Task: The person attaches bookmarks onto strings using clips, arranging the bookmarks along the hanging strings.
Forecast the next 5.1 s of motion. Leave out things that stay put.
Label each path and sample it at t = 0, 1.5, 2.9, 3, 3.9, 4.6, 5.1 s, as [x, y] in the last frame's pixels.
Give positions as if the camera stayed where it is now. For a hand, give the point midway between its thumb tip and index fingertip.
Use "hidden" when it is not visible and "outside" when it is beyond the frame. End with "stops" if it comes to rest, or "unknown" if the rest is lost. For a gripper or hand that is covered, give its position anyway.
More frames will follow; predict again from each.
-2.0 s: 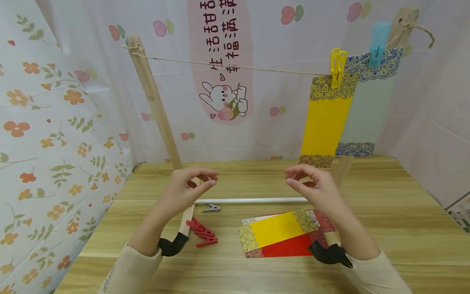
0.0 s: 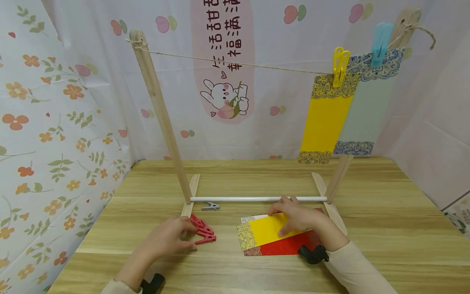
yellow bookmark with patterned ends: [275, 229] [275, 228] [277, 226] [278, 226] [274, 218] [272, 202] [270, 194]
red plastic clothespin: [206, 238] [207, 233] [210, 218] [208, 215] [214, 203] [216, 191] [215, 181]
left hand: [199, 243] [200, 235] [209, 219] [210, 217] [215, 204] [217, 190] [214, 179]
right hand: [276, 228] [280, 229] [285, 220] [286, 221] [283, 214] [283, 200] [284, 193]

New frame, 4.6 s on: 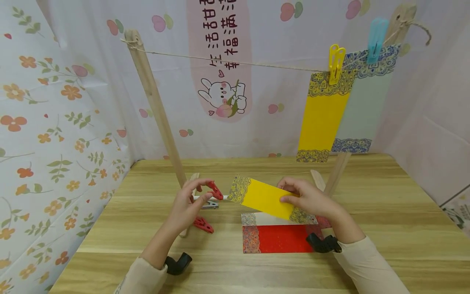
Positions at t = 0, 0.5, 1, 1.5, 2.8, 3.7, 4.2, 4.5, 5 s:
yellow bookmark with patterned ends: [269, 200] [268, 192] [269, 178] [274, 165] [286, 129] [287, 124] [291, 124] [292, 123] [294, 121]
red plastic clothespin: [214, 190] [212, 180] [213, 169] [218, 151] [242, 96] [261, 65] [273, 57] [283, 57] [290, 63]
left hand: [215, 189] [212, 178] [212, 168] [218, 151] [242, 92] [260, 58] [273, 51] [283, 48] [294, 51]
right hand: [281, 198] [282, 191] [284, 182] [292, 171] [299, 140] [298, 137] [301, 137] [302, 136] [306, 134]

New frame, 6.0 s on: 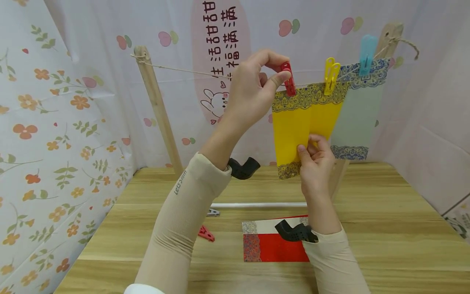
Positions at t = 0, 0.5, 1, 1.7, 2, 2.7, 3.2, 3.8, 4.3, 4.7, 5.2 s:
left hand: [293, 67] [294, 71] [296, 73] [298, 77] [298, 73] [273, 96] [240, 147] [205, 180] [202, 203] [203, 211] [205, 219]
right hand: [304, 141] [303, 141] [302, 141] [302, 143] [304, 142] [312, 148] [312, 155] [278, 181] [264, 218] [268, 233] [276, 244]

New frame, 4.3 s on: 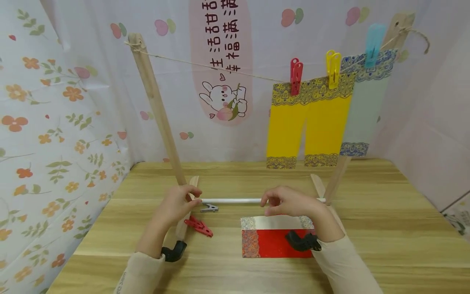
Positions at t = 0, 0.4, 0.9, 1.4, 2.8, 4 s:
gray plastic clothespin: [209, 207] [209, 207] [209, 207] [210, 208] [208, 208] [216, 221]
red bookmark with patterned ends: [280, 243] [280, 243] [280, 243] [280, 243] [277, 240] [274, 234]
left hand: [202, 199] [203, 206] [205, 214] [203, 215] [205, 208] [215, 222]
right hand: [266, 213] [269, 227] [277, 238] [280, 245] [278, 243] [270, 225]

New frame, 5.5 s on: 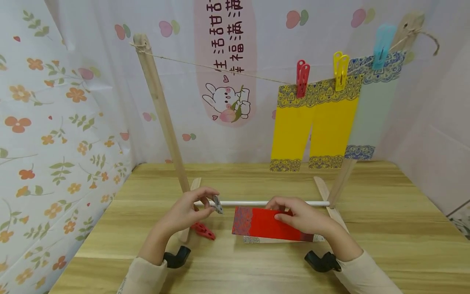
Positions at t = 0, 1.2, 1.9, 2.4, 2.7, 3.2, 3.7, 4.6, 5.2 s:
gray plastic clothespin: [217, 204] [216, 153] [223, 124] [219, 97] [222, 88] [238, 73] [245, 65] [254, 74] [256, 79]
red bookmark with patterned ends: [272, 225] [264, 189] [267, 166] [269, 152] [267, 145] [264, 142] [263, 138] [265, 131] [261, 131]
left hand: [219, 204] [218, 153] [225, 121] [219, 91] [222, 80] [240, 64] [250, 57] [261, 65] [263, 70]
right hand: [272, 216] [277, 184] [285, 163] [287, 150] [283, 144] [280, 140] [279, 136] [282, 128] [279, 127]

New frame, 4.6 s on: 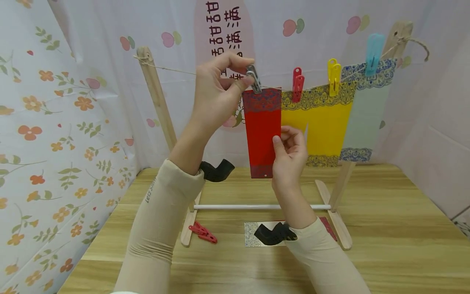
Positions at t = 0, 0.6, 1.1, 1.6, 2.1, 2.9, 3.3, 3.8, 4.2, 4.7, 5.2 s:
left hand: [256, 71] [258, 75] [260, 75] [257, 78] [248, 94] [212, 168] [200, 197] [195, 215] [196, 222] [199, 227] [201, 228]
right hand: [279, 131] [276, 130] [275, 132] [277, 145] [292, 154] [292, 180] [279, 197] [276, 215] [277, 224] [278, 231] [282, 236]

